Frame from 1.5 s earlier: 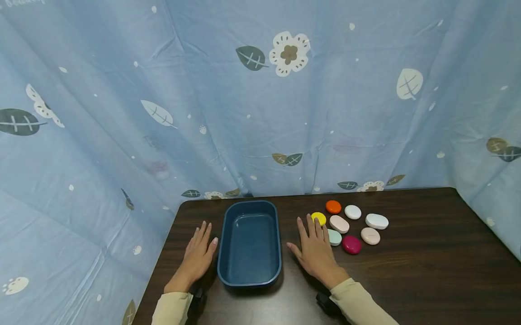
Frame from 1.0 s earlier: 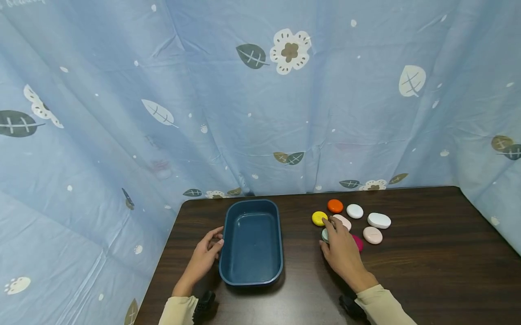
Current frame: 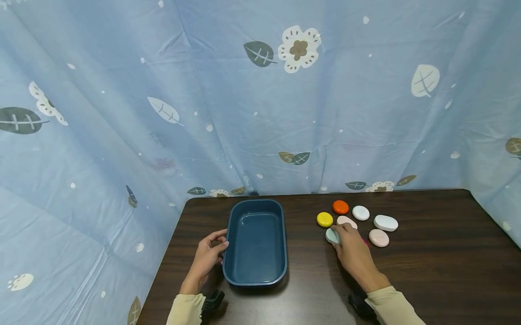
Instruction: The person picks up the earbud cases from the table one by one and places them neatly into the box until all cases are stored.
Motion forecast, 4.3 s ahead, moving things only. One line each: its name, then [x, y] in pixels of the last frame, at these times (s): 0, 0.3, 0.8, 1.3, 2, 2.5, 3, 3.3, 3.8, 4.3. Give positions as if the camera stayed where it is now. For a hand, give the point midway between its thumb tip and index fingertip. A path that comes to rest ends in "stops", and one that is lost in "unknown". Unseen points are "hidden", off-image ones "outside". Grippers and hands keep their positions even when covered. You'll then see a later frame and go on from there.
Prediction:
mint green earbud case: [334, 236] [325, 232] [304, 224] [280, 220] [257, 219] [253, 219] [249, 225] stops
right hand: [333, 238] [324, 234] [302, 225] [277, 221] [253, 220] [250, 220] [261, 214] [285, 208] [313, 212] [326, 216]

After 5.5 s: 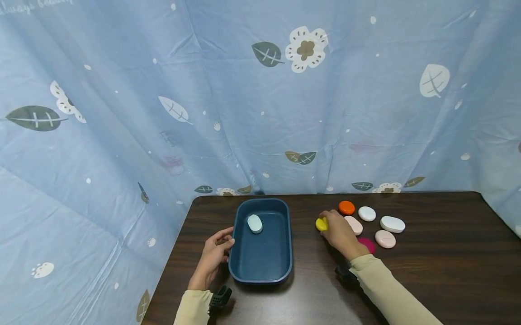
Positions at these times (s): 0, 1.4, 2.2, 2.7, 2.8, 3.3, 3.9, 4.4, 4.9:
yellow earbud case: [322, 224] [288, 210] [272, 213] [268, 215] [268, 215] [269, 215] [274, 222] stops
right hand: [320, 228] [284, 213] [266, 217] [264, 217] [264, 218] [265, 218] [286, 211] [323, 221] [348, 233]

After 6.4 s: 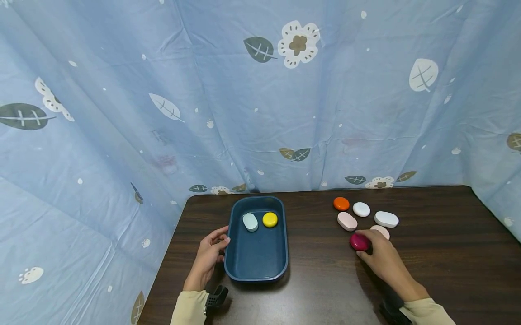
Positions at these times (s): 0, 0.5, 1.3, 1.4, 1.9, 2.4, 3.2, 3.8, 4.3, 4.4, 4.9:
magenta earbud case: [360, 241] [360, 242] [344, 238] [342, 237] [326, 232] [307, 227] [274, 226] [257, 229] [250, 232] [249, 232] [246, 234]
right hand: [358, 246] [357, 246] [340, 242] [338, 241] [323, 235] [303, 230] [269, 230] [251, 232] [243, 236] stops

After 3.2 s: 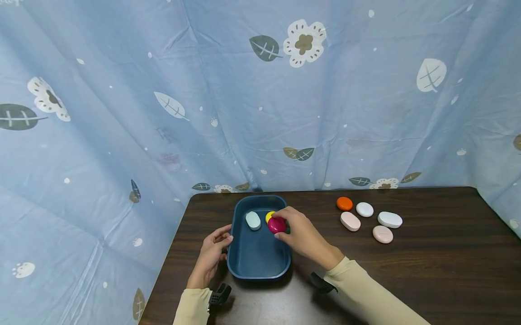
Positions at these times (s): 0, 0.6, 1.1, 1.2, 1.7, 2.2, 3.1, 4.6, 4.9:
magenta earbud case: [278, 226] [260, 228] [253, 231] [252, 231] [249, 233] [250, 241] stops
right hand: [272, 229] [254, 231] [246, 235] [245, 236] [243, 237] [245, 234] [306, 222] [355, 225] [352, 223]

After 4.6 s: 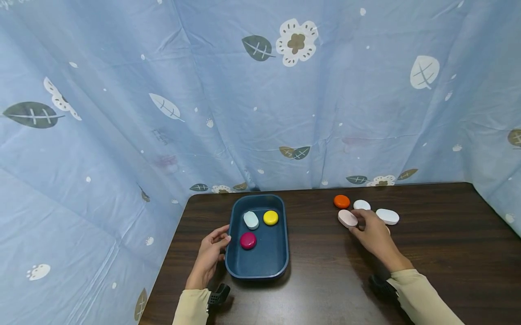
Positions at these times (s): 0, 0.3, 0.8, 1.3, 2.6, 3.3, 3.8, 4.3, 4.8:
light pink oblong earbud case: [348, 218] [348, 218] [347, 219] [341, 220] [291, 217] [272, 220] [266, 221] [264, 225] [262, 229]
right hand: [352, 223] [349, 221] [346, 221] [339, 222] [289, 219] [268, 223] [262, 224] [259, 229] [259, 232]

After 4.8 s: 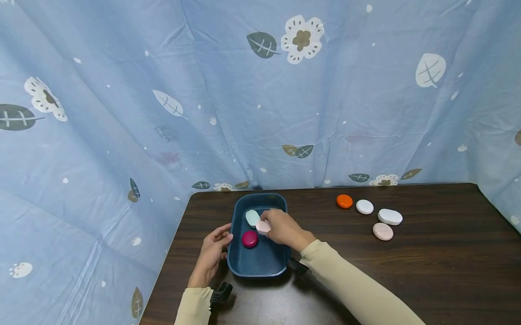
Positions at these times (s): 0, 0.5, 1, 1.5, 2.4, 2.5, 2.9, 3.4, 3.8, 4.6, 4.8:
pale pink rounded earbud case: [383, 231] [383, 231] [383, 231] [383, 231] [384, 231] [384, 231] [384, 231] [382, 231] [375, 231] [338, 226] [332, 226]
right hand: [261, 230] [270, 223] [318, 220] [351, 229] [383, 232] [385, 233] [385, 234] [381, 233] [373, 233] [335, 230] [329, 229]

